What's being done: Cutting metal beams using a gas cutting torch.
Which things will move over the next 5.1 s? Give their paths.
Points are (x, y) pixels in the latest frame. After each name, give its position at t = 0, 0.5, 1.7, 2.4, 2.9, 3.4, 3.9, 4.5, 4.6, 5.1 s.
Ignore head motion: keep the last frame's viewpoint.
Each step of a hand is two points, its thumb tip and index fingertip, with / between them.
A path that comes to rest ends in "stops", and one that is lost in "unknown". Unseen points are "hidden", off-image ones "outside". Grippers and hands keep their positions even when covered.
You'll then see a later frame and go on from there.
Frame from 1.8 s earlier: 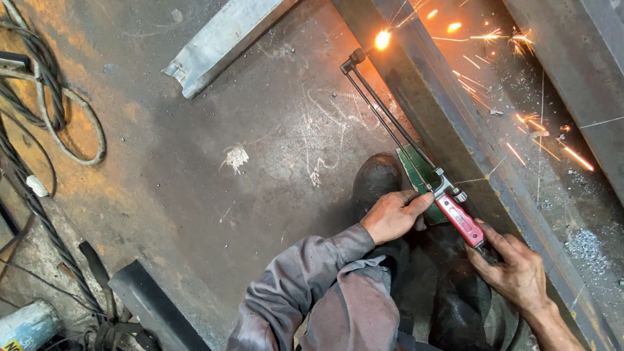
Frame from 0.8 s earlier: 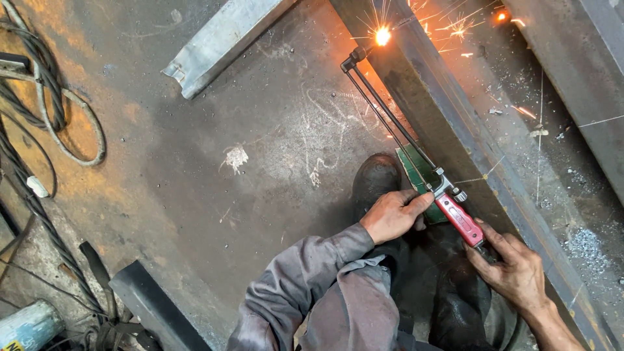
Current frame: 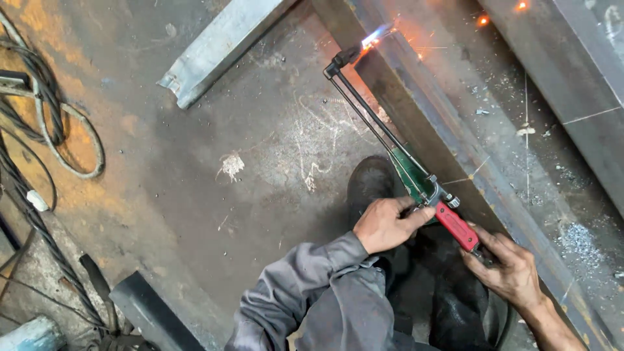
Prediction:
gas cutting torch with red handle: (429, 189) (551, 151) outside outside hidden outside outside outside outside outside
left hand: (431, 213)/(421, 211) (574, 193)/(532, 178) unknown
right hand: (466, 257)/(473, 223) (555, 250)/(593, 221) outside outside outside outside outside outside outside (618, 286)/outside

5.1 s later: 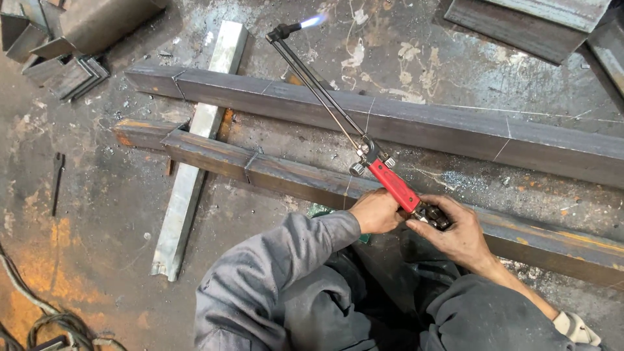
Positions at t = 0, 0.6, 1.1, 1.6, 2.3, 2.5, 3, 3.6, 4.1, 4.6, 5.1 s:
gas cutting torch with red handle: (370, 154) (370, 155) (364, 163) (380, 154) (362, 165) (367, 165) (372, 171) (355, 188) (359, 177) (358, 168) (378, 160)
left hand: (405, 217)/(410, 203) (405, 218)/(405, 205) (399, 221)/(406, 209) (404, 233)/(402, 217) (400, 229)/(404, 220) (399, 223)/(399, 211) (373, 190)/(379, 188) (366, 201)/(377, 193) (360, 195)/(369, 189) (359, 191)/(373, 185) (344, 236)/(348, 237)
right hand: (411, 225)/(419, 199) (411, 222)/(417, 200) (408, 229)/(412, 206) (418, 217)/(430, 196) (406, 236)/(408, 217) (408, 238)/(412, 217) (412, 243)/(412, 223) (408, 257)/(395, 241) (414, 249)/(396, 235) (412, 248)/(395, 240) (414, 226)/(421, 208)

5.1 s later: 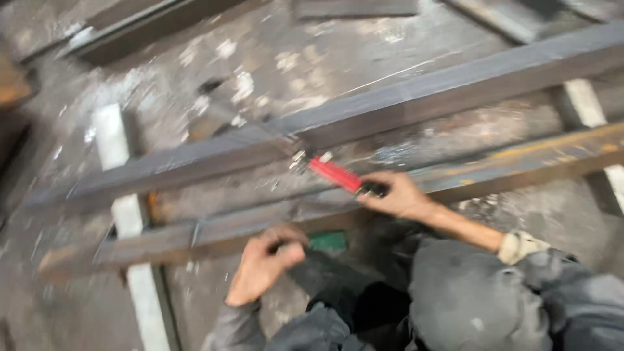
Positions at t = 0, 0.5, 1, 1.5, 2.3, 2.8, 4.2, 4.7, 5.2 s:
gas cutting torch with red handle: (300, 156) (286, 130) hidden hidden hidden hidden hidden hidden (158, 77)
white soapstone marker: hidden hidden hidden hidden hidden hidden hidden (121, 230) (114, 274)
right hand: (361, 200)/(360, 180) (322, 170)/(325, 152) (358, 290)/(332, 295) outside/(378, 339) outside/(380, 349) outside unknown

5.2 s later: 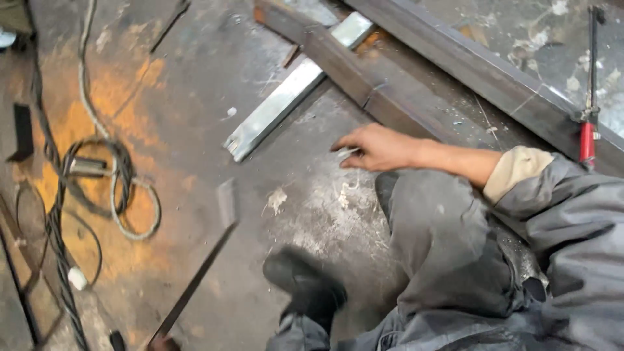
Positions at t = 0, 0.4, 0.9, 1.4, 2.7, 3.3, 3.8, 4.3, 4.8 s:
steel try square ruler: hidden (396, 103) (448, 12) (479, 57) (504, 81) (502, 78) (506, 78) (516, 75) (517, 72)
white soapstone marker: (348, 153) (424, 128) (451, 136) (469, 118) (520, 114) (521, 113) (514, 104) (478, 84) (513, 74)
right hand: (344, 166)/(335, 151) (415, 138)/(416, 124) (443, 122)/(453, 115) (465, 108)/(474, 107) (512, 82)/(514, 85) (512, 85)/(516, 83) (503, 78)/(507, 75) (473, 68)/(477, 64) (461, 72)/(471, 73)

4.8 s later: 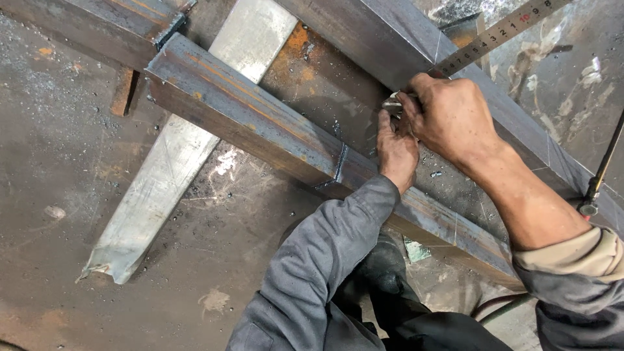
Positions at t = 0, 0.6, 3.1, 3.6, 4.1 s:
steel try square ruler: (468, 55) (438, 68) hidden hidden hidden
white soapstone marker: (479, 102) (574, 106) hidden outside outside
left hand: (410, 113)/(404, 102) (414, 133)/(409, 128) outside unknown
right hand: (402, 97)/(416, 95) (574, 130)/(575, 117) outside outside outside

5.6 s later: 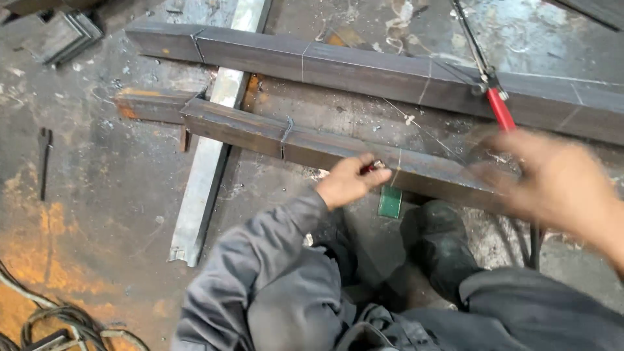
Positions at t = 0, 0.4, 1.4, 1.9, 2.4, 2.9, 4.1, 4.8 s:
gas cutting torch with red handle: (489, 80) (514, 78) hidden hidden (446, 23) (403, 56) (443, 32) (495, 50)
small red lighter: (372, 167) (356, 147) hidden hidden hidden (320, 170) (468, 132) (395, 100)
left hand: (386, 173)/(382, 164) (368, 144)/(367, 145) unknown
right hand: (471, 197)/(475, 172) (504, 122)/(527, 125) unknown

